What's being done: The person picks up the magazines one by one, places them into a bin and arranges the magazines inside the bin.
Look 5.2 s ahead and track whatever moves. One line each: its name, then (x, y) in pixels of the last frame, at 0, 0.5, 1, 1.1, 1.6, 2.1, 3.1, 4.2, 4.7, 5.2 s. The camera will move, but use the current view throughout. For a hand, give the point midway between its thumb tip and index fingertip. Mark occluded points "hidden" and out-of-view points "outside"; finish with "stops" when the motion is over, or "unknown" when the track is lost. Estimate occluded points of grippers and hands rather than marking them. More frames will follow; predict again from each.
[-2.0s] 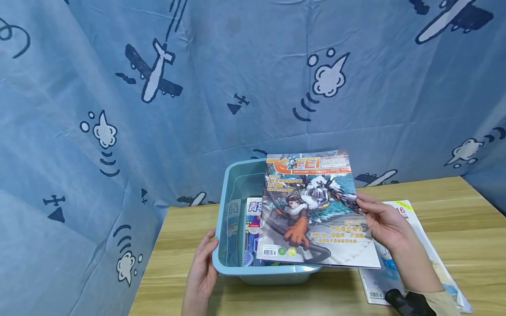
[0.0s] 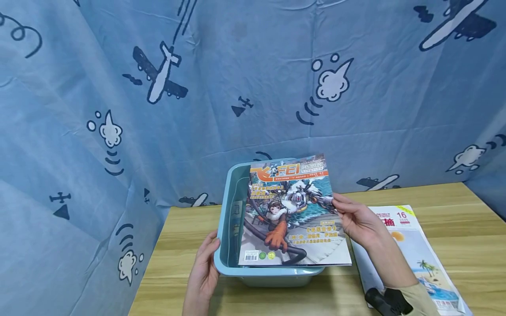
magazine with orange title and cartoon cover: (292, 211) (286, 212) (281, 211) (281, 211) (279, 211) (275, 212) stops
right hand: (340, 195) (333, 194) (326, 193) (325, 192) (323, 191) (319, 190) stops

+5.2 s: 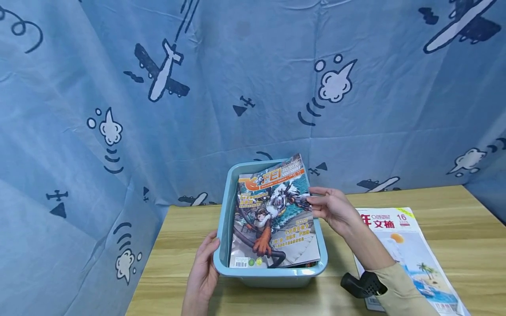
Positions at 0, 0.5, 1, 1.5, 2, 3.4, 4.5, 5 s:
magazine with orange title and cartoon cover: (274, 215) (282, 230) stops
right hand: (317, 192) (310, 192) (319, 190) (322, 193) (327, 197) (339, 204) (356, 201) (363, 200)

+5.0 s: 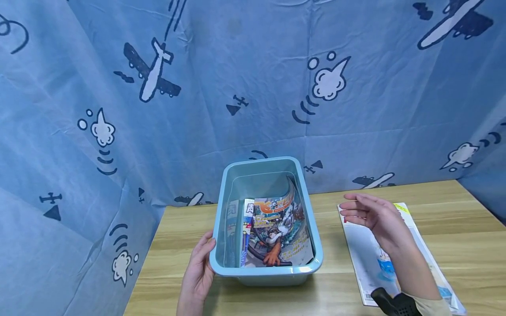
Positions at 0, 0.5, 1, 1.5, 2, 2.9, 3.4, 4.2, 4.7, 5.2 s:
right hand: (357, 197) (365, 195) (370, 195) (377, 194) (388, 193) (403, 190) (407, 191) (410, 194) (416, 195) (419, 199)

